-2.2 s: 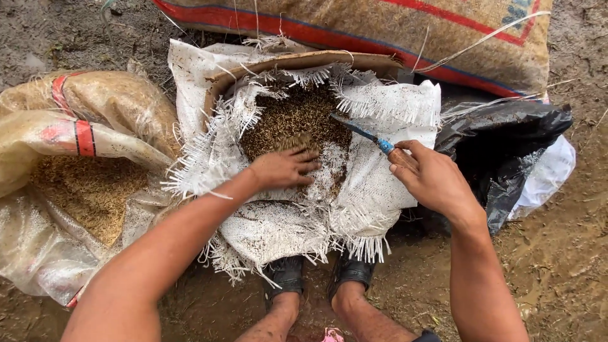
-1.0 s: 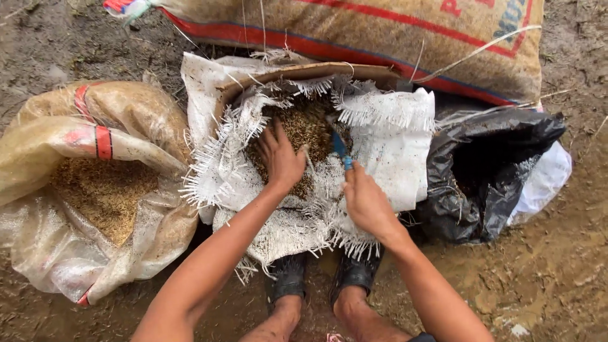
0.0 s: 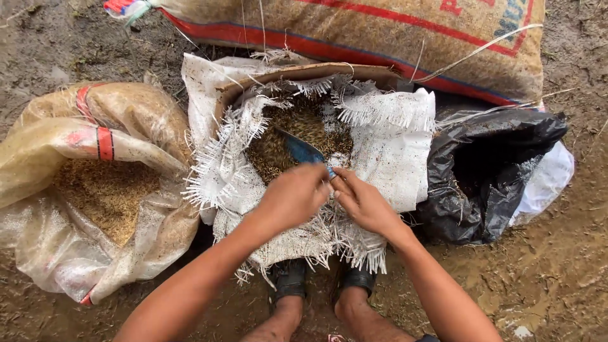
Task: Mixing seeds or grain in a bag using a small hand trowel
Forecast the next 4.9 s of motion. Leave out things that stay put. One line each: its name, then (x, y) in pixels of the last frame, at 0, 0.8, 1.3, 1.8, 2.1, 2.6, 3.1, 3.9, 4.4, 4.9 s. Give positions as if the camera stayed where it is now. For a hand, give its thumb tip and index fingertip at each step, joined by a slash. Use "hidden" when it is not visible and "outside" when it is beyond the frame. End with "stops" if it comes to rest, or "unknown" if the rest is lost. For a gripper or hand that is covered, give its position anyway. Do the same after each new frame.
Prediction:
blue hand trowel with wooden handle: (323, 166) (336, 154) (333, 160) (338, 164) (341, 157) (331, 163) (335, 168) (357, 157) (342, 162) (335, 138)
dark grain and soil mixture: (297, 140) (302, 146) (307, 144) (302, 144) (299, 149) (304, 146) (308, 145) (306, 147) (302, 146) (302, 154)
left hand: (327, 188)/(327, 182) (292, 122)/(275, 124) (280, 122)/(276, 117) (257, 102)/(255, 94) (272, 116)/(270, 118) (298, 123)/(281, 115) (284, 141)/(284, 130) (297, 149)/(280, 111) (293, 124)/(292, 116) (309, 110)/(284, 114)
right hand: (334, 193)/(334, 169) (330, 185)/(340, 169) (334, 177)/(344, 162) (340, 186)/(346, 166) (345, 189)/(352, 165) (325, 194)/(336, 173) (338, 191)/(345, 171) (351, 186)/(364, 163) (338, 194)/(349, 168) (333, 171)/(342, 144)

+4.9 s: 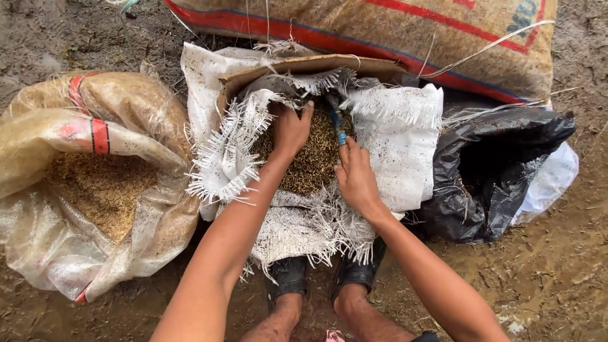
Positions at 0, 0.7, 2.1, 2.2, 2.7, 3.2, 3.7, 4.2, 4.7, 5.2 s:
blue hand trowel with wooden handle: (340, 134) (342, 164) (333, 168) (330, 169) (351, 166) (336, 189) stops
dark grain and soil mixture: (307, 149) (314, 142) (316, 139) (317, 138) (311, 142) (310, 149) stops
left hand: (314, 104)/(287, 108) (298, 141)/(303, 158) (312, 146)/(297, 127) (301, 139)/(292, 129) (311, 166)/(298, 143) (303, 185)/(298, 161) (239, 147)/(192, 119) (221, 120)/(195, 111) (224, 135)/(213, 138) (225, 116)/(206, 128)
right hand: (338, 168)/(348, 140) (337, 199)/(346, 175) (336, 209)/(342, 178) (333, 207)/(337, 177) (355, 210)/(356, 179) (370, 225)/(370, 198) (373, 197)/(391, 191) (420, 191)/(406, 175) (379, 174)/(378, 168) (414, 155)/(394, 145)

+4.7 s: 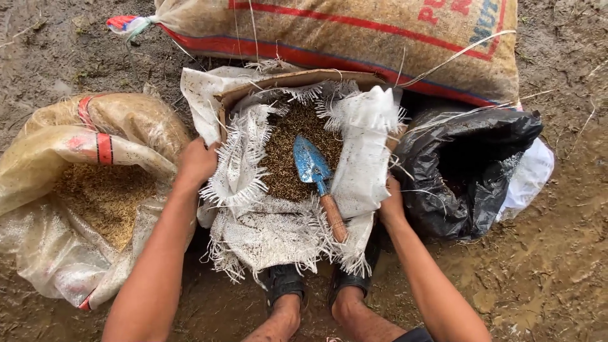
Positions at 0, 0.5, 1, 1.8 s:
left hand: (219, 147)/(209, 151) (216, 127)/(201, 140) (233, 161)/(207, 146) (260, 177)/(227, 130)
right hand: (368, 178)/(366, 172) (392, 154)/(377, 148) (362, 166)/(372, 155) (325, 188)/(385, 147)

